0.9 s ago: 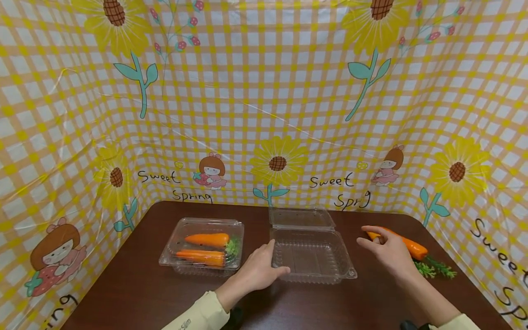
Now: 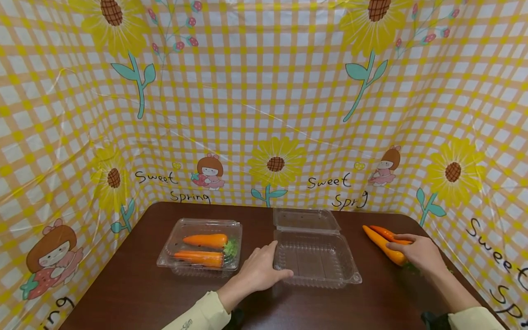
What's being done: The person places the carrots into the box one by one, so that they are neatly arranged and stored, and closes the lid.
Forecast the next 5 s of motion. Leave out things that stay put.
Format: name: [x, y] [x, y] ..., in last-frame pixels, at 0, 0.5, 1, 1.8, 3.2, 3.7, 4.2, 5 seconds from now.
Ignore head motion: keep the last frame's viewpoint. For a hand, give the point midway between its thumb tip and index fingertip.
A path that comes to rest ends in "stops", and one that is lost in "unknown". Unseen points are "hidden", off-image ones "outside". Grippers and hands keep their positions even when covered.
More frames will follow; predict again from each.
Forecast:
light orange carrot: [389, 248] [386, 249] [380, 251] [375, 241] [323, 232] [310, 241] [308, 248] [311, 250]
right hand: [401, 237] [405, 252] [405, 259] [398, 251] [348, 235] [335, 240] [333, 246] [346, 234]

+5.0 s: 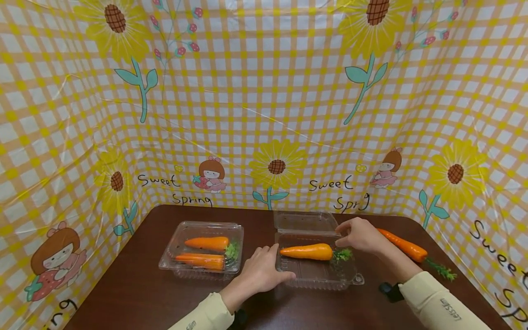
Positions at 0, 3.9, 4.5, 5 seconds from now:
dark orange carrot: [406, 247] [395, 241] [383, 234] [371, 228]
right hand: [347, 237] [417, 242] [407, 235] [393, 229]

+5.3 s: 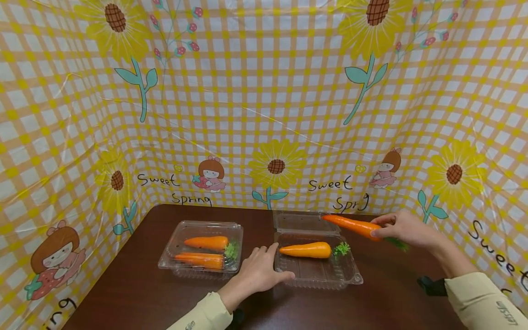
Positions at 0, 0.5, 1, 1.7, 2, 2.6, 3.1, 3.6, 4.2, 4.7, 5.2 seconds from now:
dark orange carrot: [357, 227] [332, 234] [316, 245] [311, 261] [310, 264] [311, 265] stops
left hand: [300, 256] [300, 256] [300, 256] [300, 256] [300, 256] [300, 255] [300, 236] [294, 224] [293, 226] [293, 226] [293, 222]
right hand: [381, 227] [357, 233] [341, 242] [334, 255] [335, 261] [338, 264] [345, 231] [352, 226] [351, 230] stops

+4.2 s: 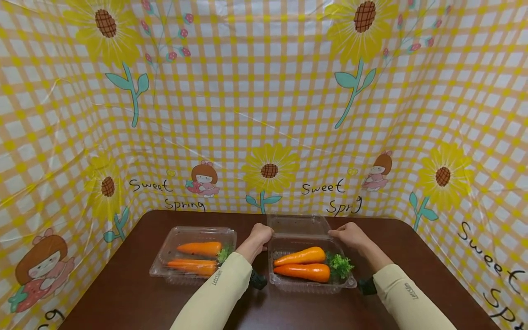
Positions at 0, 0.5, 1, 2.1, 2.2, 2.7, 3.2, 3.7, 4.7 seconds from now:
clear plastic box with hinged lid: [305, 257] [305, 257] [306, 256] [305, 245] [305, 245] [306, 244] [306, 248] [308, 252] [309, 260]
left hand: [286, 229] [287, 230] [286, 225] [282, 207] [282, 206] [283, 205] [284, 209] [284, 221] [286, 255]
right hand: [344, 232] [342, 233] [342, 230] [343, 220] [344, 221] [348, 215] [351, 216] [354, 225] [360, 252]

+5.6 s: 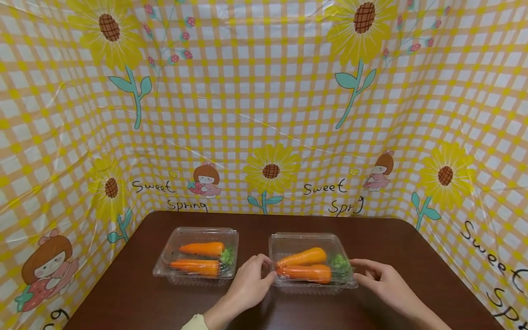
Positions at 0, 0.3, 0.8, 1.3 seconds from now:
left hand: [289, 267] [289, 277] [294, 282] [294, 282]
right hand: [361, 264] [362, 269] [366, 279] [361, 280]

